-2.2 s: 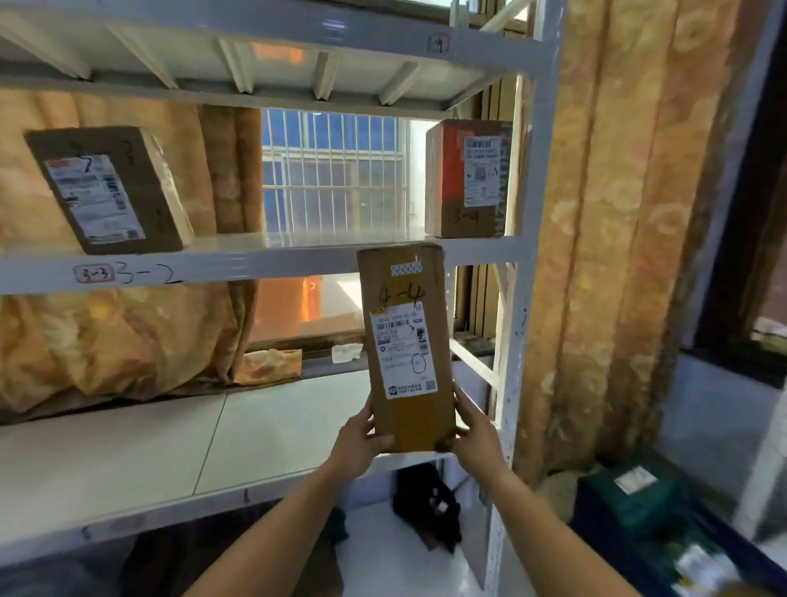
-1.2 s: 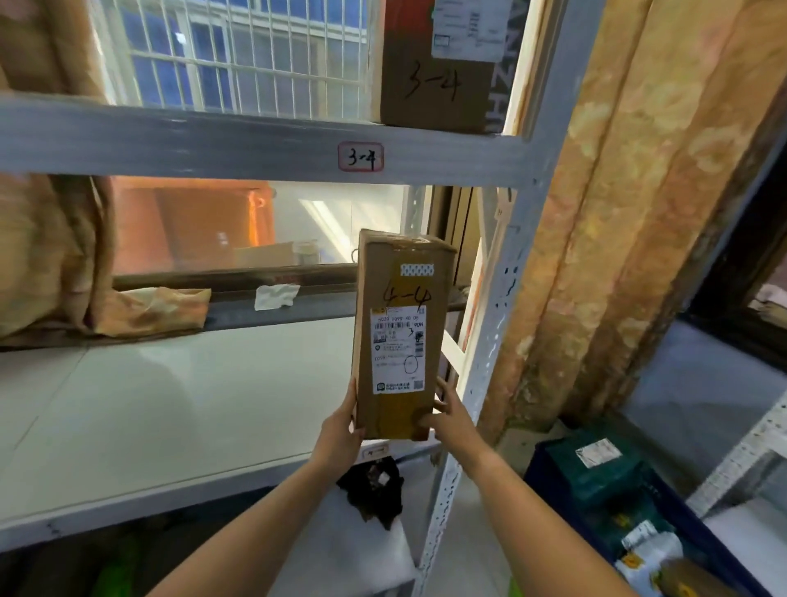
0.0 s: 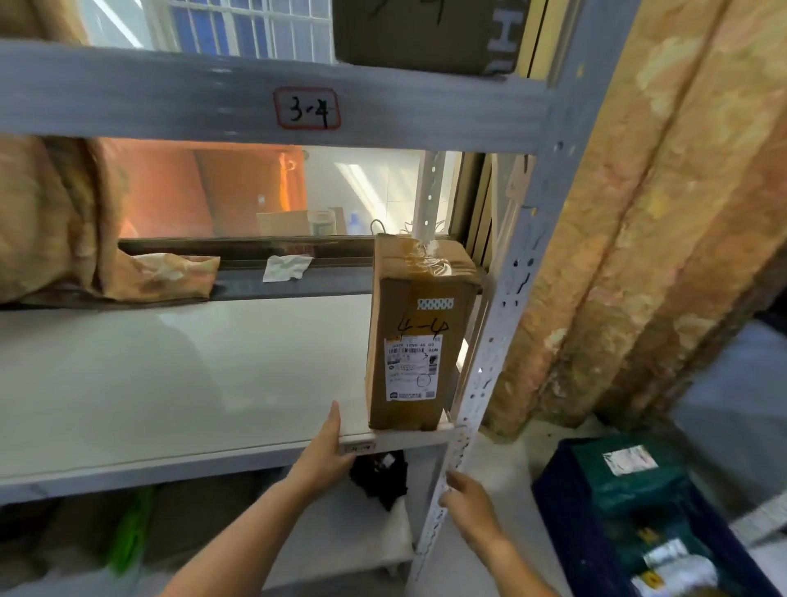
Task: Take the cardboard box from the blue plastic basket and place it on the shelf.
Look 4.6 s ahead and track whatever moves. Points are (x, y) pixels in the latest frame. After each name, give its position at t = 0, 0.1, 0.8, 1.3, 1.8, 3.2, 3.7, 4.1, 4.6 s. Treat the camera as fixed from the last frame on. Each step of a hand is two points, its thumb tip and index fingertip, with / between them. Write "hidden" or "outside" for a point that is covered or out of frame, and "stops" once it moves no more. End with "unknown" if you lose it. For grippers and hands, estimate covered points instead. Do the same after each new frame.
left hand: (364, 448)/(334, 398) (337, 443)/(310, 400) unknown
right hand: (439, 497)/(435, 478) (420, 515)/(412, 504) unknown

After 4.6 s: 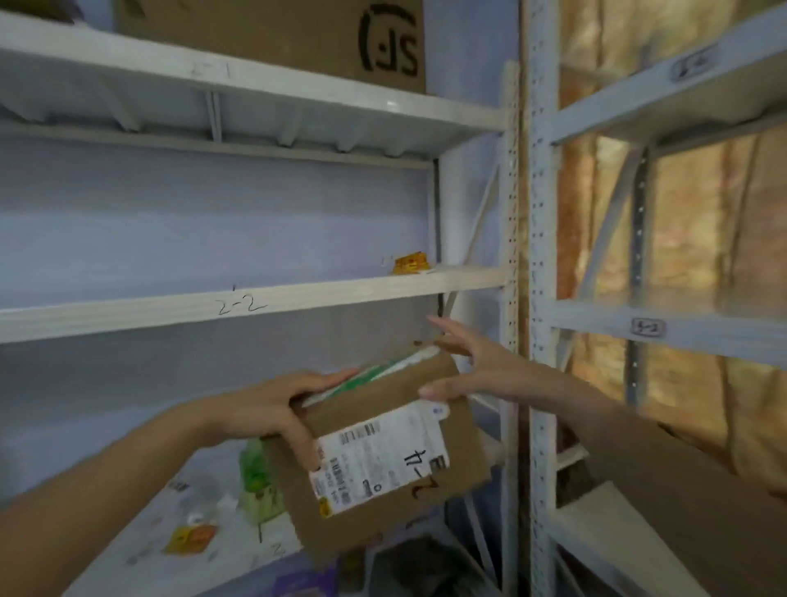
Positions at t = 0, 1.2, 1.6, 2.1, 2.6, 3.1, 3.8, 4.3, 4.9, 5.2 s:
cardboard box marked 2-4: (379, 455) (677, 55) outside hidden hidden hidden hidden hidden hidden hidden
left hand: (333, 460)/(371, 369) (630, 165)/(609, 131) outside unknown
right hand: (414, 389)/(426, 310) (737, 154)/outside outside unknown

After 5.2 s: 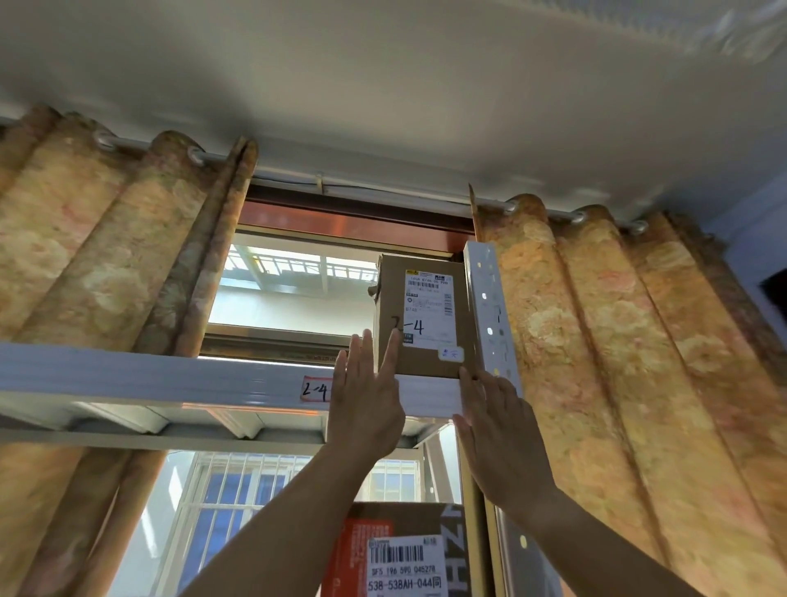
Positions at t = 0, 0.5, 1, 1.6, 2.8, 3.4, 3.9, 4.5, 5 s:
left hand: (397, 380)/(391, 324) (292, 410)/(296, 357) unknown
right hand: (459, 407)/(471, 390) (368, 387)/(373, 338) unknown

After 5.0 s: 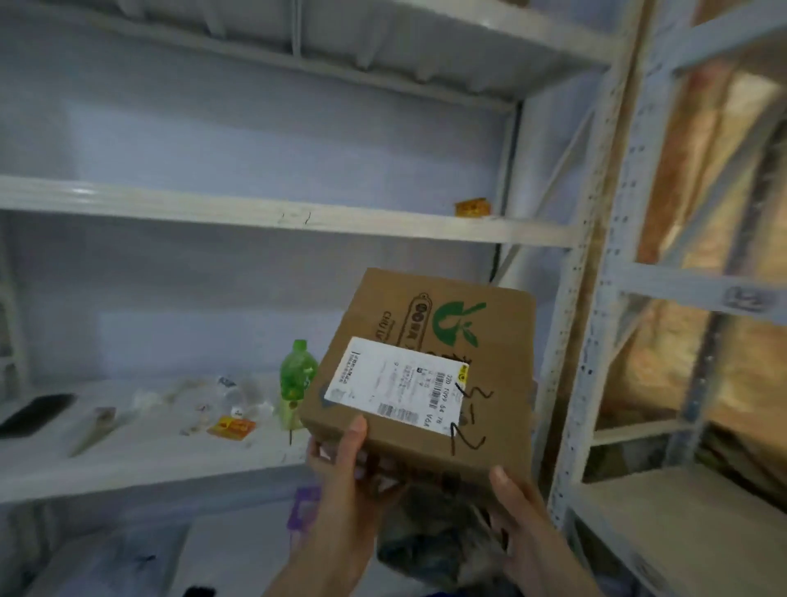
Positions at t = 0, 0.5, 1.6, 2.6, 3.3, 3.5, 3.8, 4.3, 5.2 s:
cardboard box with green logo marked 3-2: (424, 375) (570, 162) outside outside outside outside outside (765, 203) (780, 188)
left hand: (375, 422)/(349, 404) (447, 103)/(409, 147) outside outside (705, 207)/(692, 171) (718, 213)/(697, 172) (727, 244)/(707, 193) (707, 273)/(653, 238) (625, 230)/(626, 205)
right hand: (480, 461)/(484, 447) outside unknown

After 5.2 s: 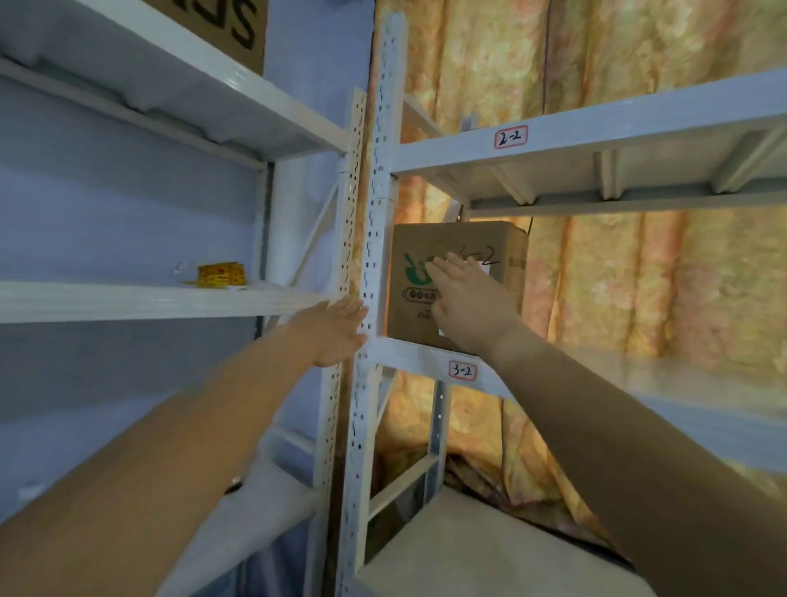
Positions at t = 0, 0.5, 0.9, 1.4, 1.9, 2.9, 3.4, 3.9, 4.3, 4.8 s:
left hand: (364, 327)/(363, 299) (276, 419)/(253, 408) (202, 514)/(169, 461) outside unknown
right hand: (436, 291)/(431, 253) (384, 411)/(377, 388) (350, 490)/(336, 457) (249, 568)/(244, 518) outside outside outside outside outside outside

